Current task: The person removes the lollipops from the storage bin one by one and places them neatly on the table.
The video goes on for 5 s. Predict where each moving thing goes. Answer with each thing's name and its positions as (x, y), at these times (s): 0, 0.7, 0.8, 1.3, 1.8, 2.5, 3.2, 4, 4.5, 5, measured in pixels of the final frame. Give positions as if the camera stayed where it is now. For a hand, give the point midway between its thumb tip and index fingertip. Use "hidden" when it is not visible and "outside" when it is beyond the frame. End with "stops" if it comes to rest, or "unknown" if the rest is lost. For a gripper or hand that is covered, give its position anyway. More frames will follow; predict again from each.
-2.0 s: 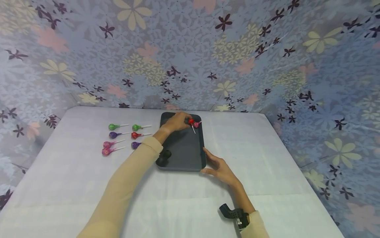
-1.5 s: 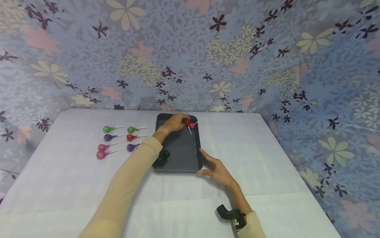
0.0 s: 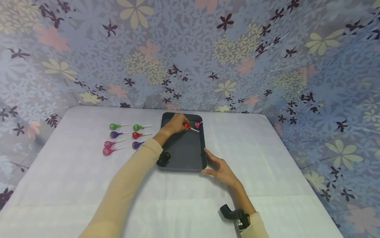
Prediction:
red lollipop: (187, 125) (187, 125) (187, 126) (184, 127) (171, 131) (151, 137) (134, 144) (130, 153) stops
left hand: (194, 125) (194, 125) (194, 126) (191, 128) (179, 133) (159, 139) (142, 147) (139, 154) (141, 155) (142, 156)

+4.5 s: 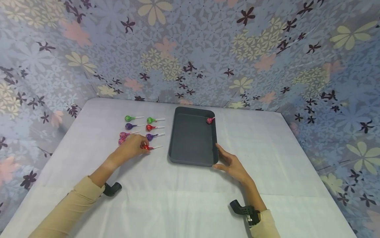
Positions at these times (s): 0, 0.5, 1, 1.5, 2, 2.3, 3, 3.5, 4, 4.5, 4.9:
left hand: (155, 150) (156, 150) (156, 144) (177, 135) (204, 125) (211, 124) (213, 121) stops

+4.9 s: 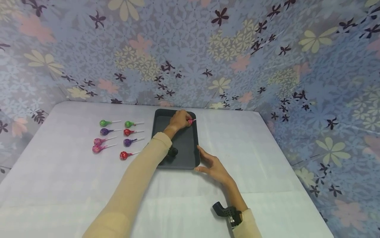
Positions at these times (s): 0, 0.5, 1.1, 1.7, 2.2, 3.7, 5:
pink lollipop: (191, 122) (186, 122) (183, 123) (176, 125) (168, 127) (128, 143) (93, 158)
left hand: (196, 122) (191, 123) (188, 122) (182, 125) (175, 127) (135, 144) (101, 158)

